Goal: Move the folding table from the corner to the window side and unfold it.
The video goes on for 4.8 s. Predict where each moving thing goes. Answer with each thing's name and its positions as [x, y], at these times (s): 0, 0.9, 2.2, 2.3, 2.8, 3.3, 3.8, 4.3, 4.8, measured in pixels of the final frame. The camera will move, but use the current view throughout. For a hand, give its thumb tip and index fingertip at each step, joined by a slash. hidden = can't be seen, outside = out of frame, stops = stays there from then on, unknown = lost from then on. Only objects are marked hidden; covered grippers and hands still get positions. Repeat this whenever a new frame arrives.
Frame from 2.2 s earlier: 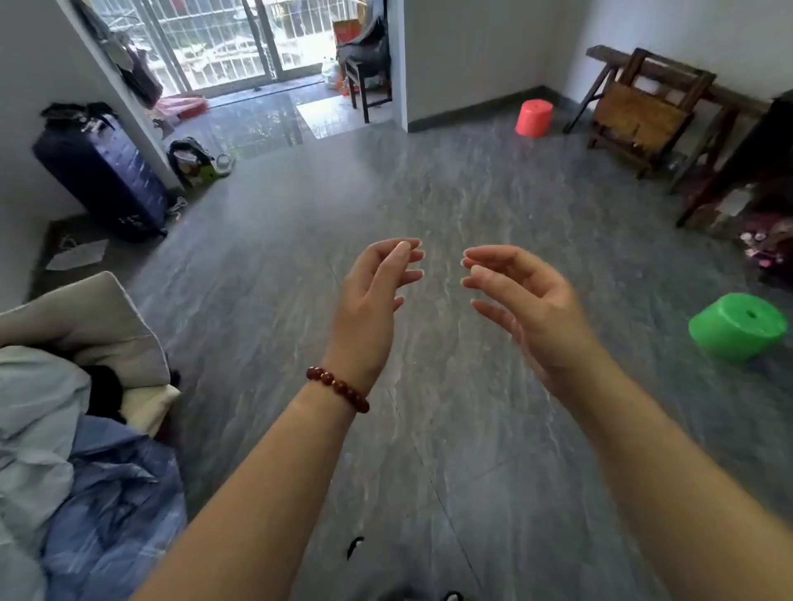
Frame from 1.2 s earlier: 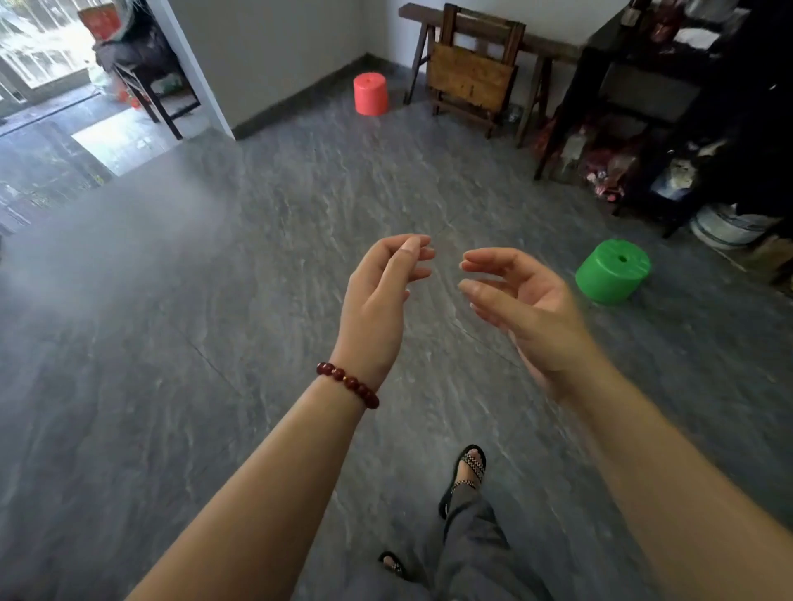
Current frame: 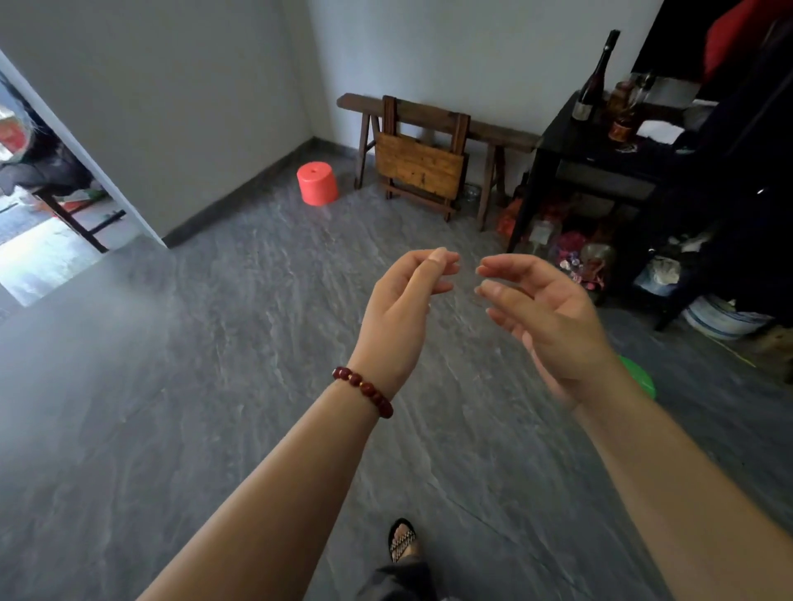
left hand: [438, 254]/[467, 261] [523, 66]/[542, 67] outside/[497, 2] outside outside outside outside [427, 16]/[428, 16] [428, 51]/[430, 47]
right hand: [478, 289]/[484, 265] [547, 88]/[548, 78] [506, 8]/outside [503, 4]/outside outside outside outside [433, 17]/[432, 10] [434, 51]/[433, 47]

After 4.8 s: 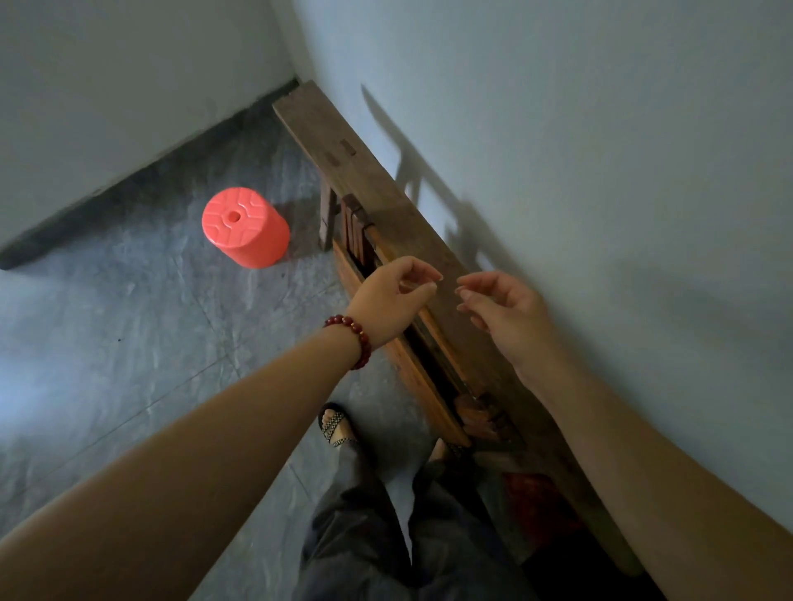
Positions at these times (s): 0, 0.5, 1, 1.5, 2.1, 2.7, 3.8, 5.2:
wooden folding table: [415, 335] [415, 335] [401, 318] [387, 318] [375, 334] [320, 321] [160, 284] outside
left hand: [435, 279]/[443, 274] [428, 298]/[441, 286] [403, 324]/[432, 304] [384, 321]/[421, 306] [340, 304]/[364, 297] [281, 302]/[282, 303] [30, 255]/[32, 254] outside
right hand: [456, 290]/[455, 277] [450, 298]/[448, 293] [430, 333]/[434, 326] [410, 329]/[419, 337] [368, 329]/[380, 331] [297, 310]/[317, 317] [52, 228]/[65, 222] outside

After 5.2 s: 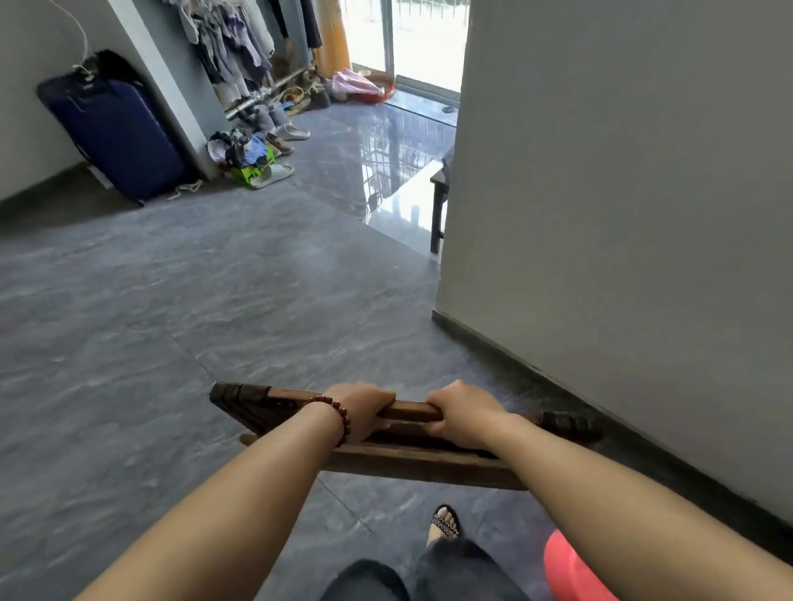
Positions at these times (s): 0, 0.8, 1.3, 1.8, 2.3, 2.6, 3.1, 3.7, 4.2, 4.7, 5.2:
wooden folding table: [403, 434] [326, 270] [309, 210] [287, 163] [280, 128] [286, 110] [280, 73] [289, 52] [303, 33] [329, 18] [351, 13]
left hand: [387, 415]/[385, 411] [316, 260]/[316, 260] [297, 202]/[298, 202] [278, 157]/[281, 158] [272, 118]/[275, 121] [276, 105]/[278, 107] [271, 66]/[275, 69] [282, 44]/[285, 48] [298, 28]/[301, 31] [325, 13]/[327, 16] [345, 6]/[347, 10]
right hand: [423, 421]/[433, 423] [341, 263]/[348, 259] [319, 200]/[325, 202] [295, 153]/[301, 151] [290, 119]/[292, 118] [293, 104]/[297, 105] [284, 65]/[288, 67] [294, 48]/[299, 50] [309, 28]/[311, 27] [332, 15]/[338, 17] [353, 12]/[360, 16]

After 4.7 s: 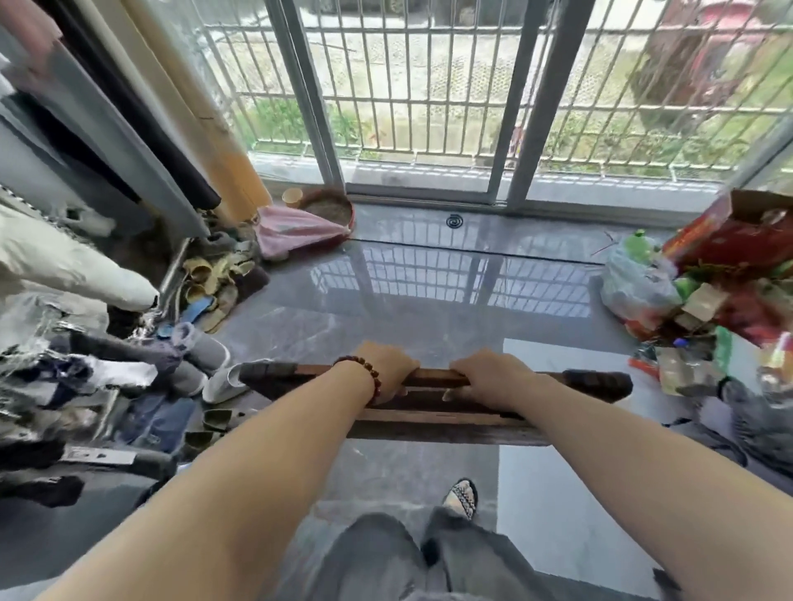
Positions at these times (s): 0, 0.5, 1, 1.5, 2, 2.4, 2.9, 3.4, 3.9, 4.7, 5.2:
wooden folding table: [431, 399] [423, 294] [430, 267] [437, 283] [454, 275] [449, 270] [451, 273] [453, 273] [486, 270] [487, 271] [478, 269]
left hand: [407, 380]/[409, 376] [397, 278]/[405, 285] [405, 248]/[414, 257] [422, 260]/[427, 266] [450, 251]/[459, 252] [467, 268]/[453, 247] [464, 269]/[440, 249] [465, 272]/[443, 257] [497, 269]/[486, 252] [503, 282]/[498, 287] [495, 280]/[492, 283]
right hand: [441, 392]/[458, 386] [434, 293]/[445, 290] [434, 270]/[446, 269] [439, 282]/[448, 287] [462, 271]/[466, 279] [460, 280]/[459, 279] [464, 295]/[468, 303] [466, 297]/[472, 306] [489, 292]/[486, 304] [484, 302]/[486, 311] [478, 301]/[481, 314]

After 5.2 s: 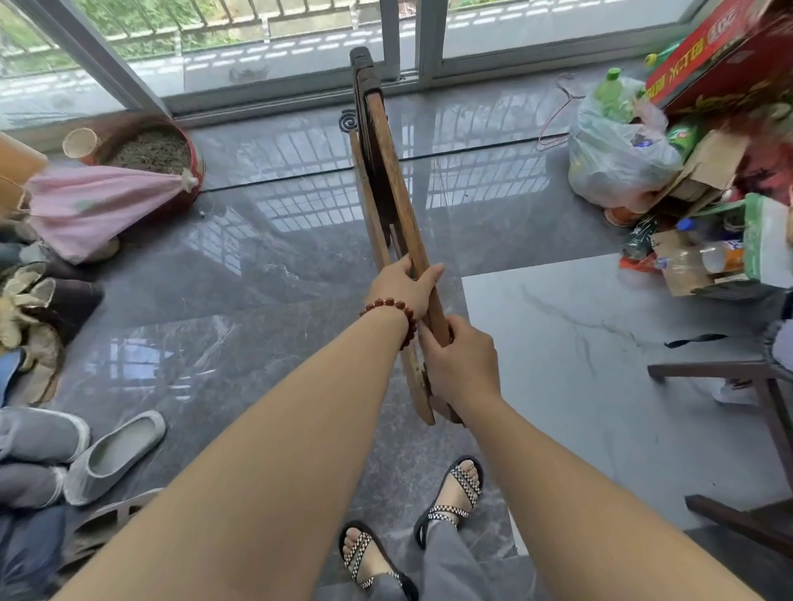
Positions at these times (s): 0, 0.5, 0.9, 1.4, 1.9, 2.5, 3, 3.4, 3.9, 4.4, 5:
wooden folding table: [400, 248] [384, 267] [391, 283] [404, 279] [405, 281] [426, 345] [418, 362] [415, 378] [424, 392] [422, 375] [411, 344]
left hand: [439, 259]/[433, 262] [425, 276]/[411, 271] [428, 289]/[403, 279] [440, 290]/[438, 303] [429, 295]/[427, 314] [447, 288]/[439, 311] [425, 300]/[417, 313] [402, 351]/[422, 350] [437, 421]/[439, 353] [447, 401]/[430, 324] [423, 401]/[420, 351]
right hand: [419, 317]/[432, 345] [402, 325]/[414, 355] [409, 331]/[416, 357] [426, 324]/[434, 357] [415, 331]/[412, 355] [424, 330]/[423, 335] [406, 347]/[400, 335] [405, 336]/[413, 315] [446, 382]/[422, 374] [449, 408]/[429, 354] [428, 408]/[427, 372]

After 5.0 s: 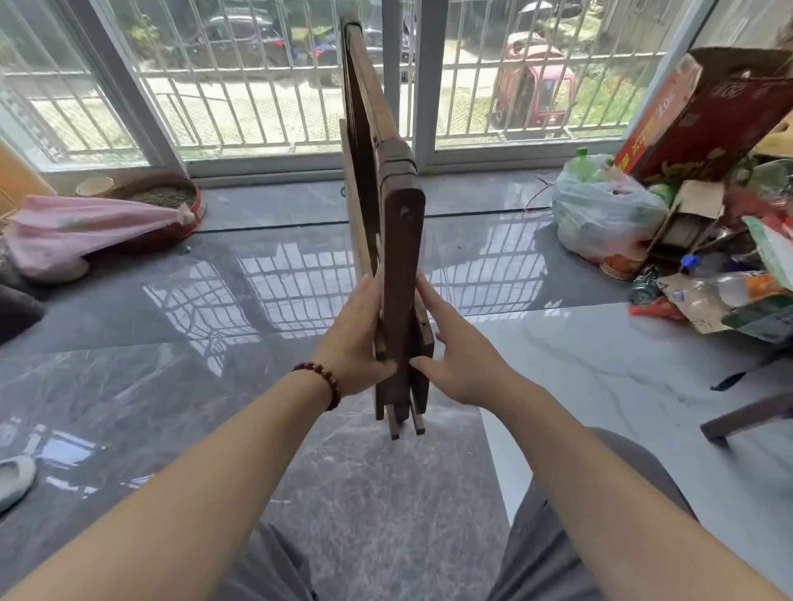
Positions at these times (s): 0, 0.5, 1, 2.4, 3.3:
wooden folding table: [390, 242] [396, 242] [391, 265] [371, 269] [397, 285]
left hand: [405, 358]/[403, 270] [409, 344]/[398, 269] [412, 362]/[371, 296] [374, 381]/[354, 364] [401, 379]/[389, 351]
right hand: [412, 358]/[410, 264] [414, 339]/[407, 286] [405, 365]/[401, 365] [399, 396]/[403, 414] [411, 394]/[406, 388]

